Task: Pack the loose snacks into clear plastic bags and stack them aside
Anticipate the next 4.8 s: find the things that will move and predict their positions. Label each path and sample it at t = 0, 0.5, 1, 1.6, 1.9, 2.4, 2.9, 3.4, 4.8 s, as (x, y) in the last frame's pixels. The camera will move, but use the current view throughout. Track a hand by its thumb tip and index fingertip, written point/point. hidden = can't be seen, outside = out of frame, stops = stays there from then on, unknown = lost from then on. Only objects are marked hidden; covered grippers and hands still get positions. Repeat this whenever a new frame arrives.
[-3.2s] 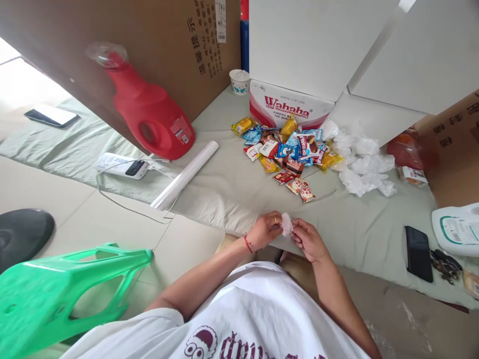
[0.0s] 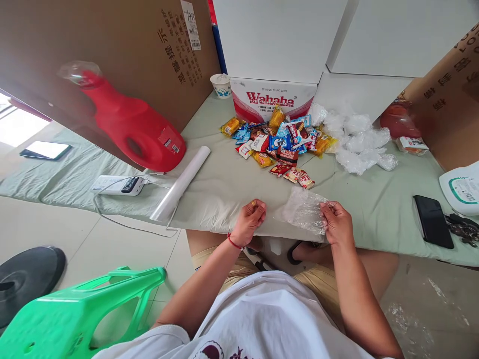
clear plastic bag: (305, 211) (312, 212) (307, 206) (323, 209) (320, 221) (306, 199) (282, 205) (293, 207) (285, 218)
left hand: (268, 203)/(265, 210) (294, 205)/(283, 215) (270, 186)/(264, 193) (281, 192)/(279, 203) (296, 208)/(291, 211) (272, 190)/(273, 201) (258, 184)/(256, 189) (260, 194)/(267, 193) (258, 203)/(261, 204)
right hand: (321, 203)/(325, 207) (327, 202)/(331, 206) (338, 204)/(342, 207) (302, 199)/(298, 197) (298, 203)/(296, 201) (311, 194)/(313, 197) (318, 190)/(320, 195) (328, 183)/(326, 181) (289, 198)/(292, 203)

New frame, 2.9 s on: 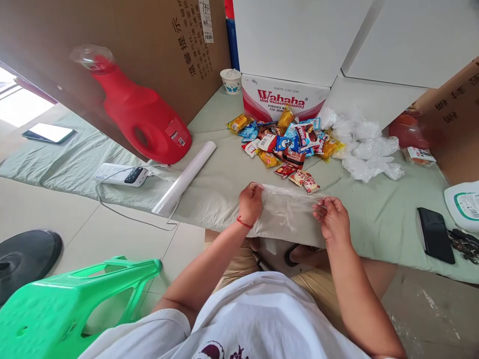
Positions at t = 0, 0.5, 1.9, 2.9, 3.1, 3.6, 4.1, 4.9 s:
clear plastic bag: (287, 207) (299, 212) (292, 223) (288, 216) (290, 214) (296, 219) (295, 217) (288, 220)
left hand: (264, 185)/(261, 190) (266, 195)/(272, 194) (263, 204)/(266, 205) (257, 193)/(257, 200) (258, 192)/(255, 202) (261, 190)/(254, 205) (261, 191)/(256, 206) (258, 190)/(256, 194)
right hand: (324, 195)/(326, 200) (335, 189)/(333, 187) (295, 201)/(297, 206) (297, 217)/(298, 194) (305, 236)/(295, 227) (338, 242)/(327, 236) (280, 228)/(280, 232) (243, 244)/(244, 246)

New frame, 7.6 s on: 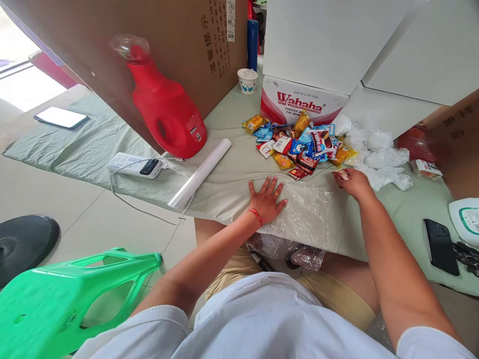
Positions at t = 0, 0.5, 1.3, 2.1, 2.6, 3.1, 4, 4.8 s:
cream and red snack packet: (343, 175) (287, 202) (301, 201) (301, 201) hidden hidden (302, 198) (304, 201)
cream and red snack packet: (341, 174) (284, 202) (287, 206) (287, 206) hidden hidden (286, 203) (288, 203)
red snack packet: (298, 173) (298, 173) (315, 169) (285, 202) (285, 204) (277, 206) (281, 214) (281, 200)
left hand: (286, 199)/(283, 184) (276, 192)/(279, 180) unknown
right hand: (334, 181)/(338, 174) (284, 212)/(284, 192) (318, 171)/(315, 170) (296, 182)/(298, 176) (291, 195)/(288, 196) (289, 207)/(284, 206) (293, 214)/(287, 213) (319, 209)/(312, 206)

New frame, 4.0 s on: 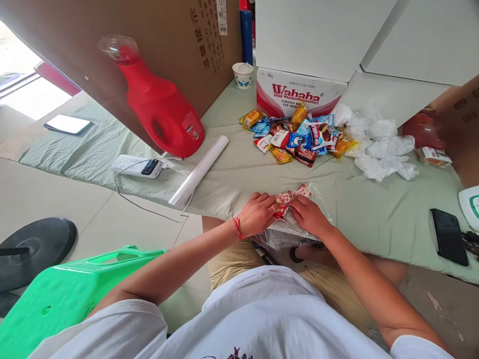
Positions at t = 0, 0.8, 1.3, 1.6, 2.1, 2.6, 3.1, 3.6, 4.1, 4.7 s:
clear plastic bag: (292, 217) (292, 217) (292, 217) (292, 217) (292, 217) (292, 217) (292, 217) (301, 207) (278, 199) (273, 191)
cream and red snack packet: (302, 192) (303, 195) (302, 194) (307, 203) (289, 203) (291, 201) (292, 204) (288, 205) (281, 202) (280, 199)
cream and red snack packet: (285, 198) (287, 198) (290, 196) (291, 195) (289, 189) (289, 188) (293, 188) (293, 188) hidden hidden
red snack packet: (281, 209) (281, 195) (284, 194) (283, 194) (282, 191) (283, 190) (283, 188) (288, 190) (280, 187) (278, 185)
left hand: (278, 218)/(281, 208) (282, 206)/(285, 207) (284, 202)/(285, 201) (284, 201)/(286, 201) (283, 200)/(286, 197) (286, 206)/(290, 207) (289, 207)/(290, 207) (277, 204)/(281, 208) (260, 197)/(273, 197) (261, 186)/(259, 187)
right hand: (292, 209)/(286, 208) (319, 204)/(311, 201) (309, 197)/(306, 191) (311, 208)/(305, 199) (291, 204)/(285, 203) (299, 195)/(293, 187) (301, 205)/(295, 203) (300, 225)/(295, 225) (288, 186)/(288, 187) (288, 185)/(285, 178)

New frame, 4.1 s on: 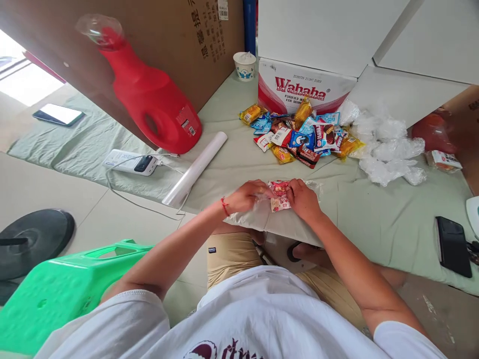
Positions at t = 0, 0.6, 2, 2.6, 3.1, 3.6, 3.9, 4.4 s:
clear plastic bag: (275, 205) (271, 196) (301, 200) (317, 205) (345, 199) (462, 156) (424, 160) (423, 159)
red snack packet: (279, 188) (277, 186) (289, 185) (311, 197) (336, 196) (461, 155) (423, 159) (423, 158)
left hand: (257, 200)/(272, 199) (259, 187)/(257, 188) (286, 194)/(286, 189) (297, 216)/(301, 210) (335, 206)/(323, 194) (263, 197)/(264, 196) (256, 203)/(259, 201) (256, 205)/(259, 202)
right hand: (288, 188)/(288, 188) (287, 186)/(285, 179) (306, 198)/(303, 199) (316, 207)/(315, 200) (335, 212)/(332, 213) (445, 173)/(461, 172) (434, 171)/(439, 166) unknown

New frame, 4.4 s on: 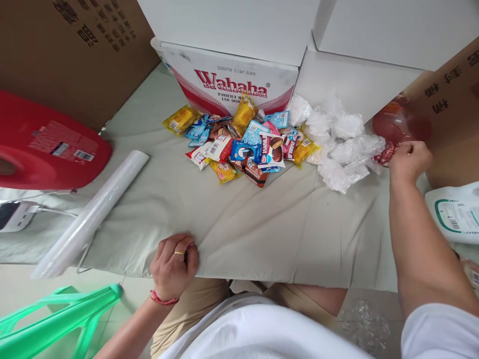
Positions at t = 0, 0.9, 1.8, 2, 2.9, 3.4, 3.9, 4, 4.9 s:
clear plastic bag: (337, 176) (284, 200) (263, 201) (259, 199) (263, 196) (264, 213) (280, 246) (272, 248) (282, 257)
left hand: (192, 245)/(196, 241) (254, 205)/(254, 202) (249, 198)/(249, 202) (241, 195)/(242, 201) (222, 179)/(230, 195) (228, 182)/(231, 201) (242, 251)/(260, 231) (241, 270)/(258, 244) (224, 309)/(235, 288)

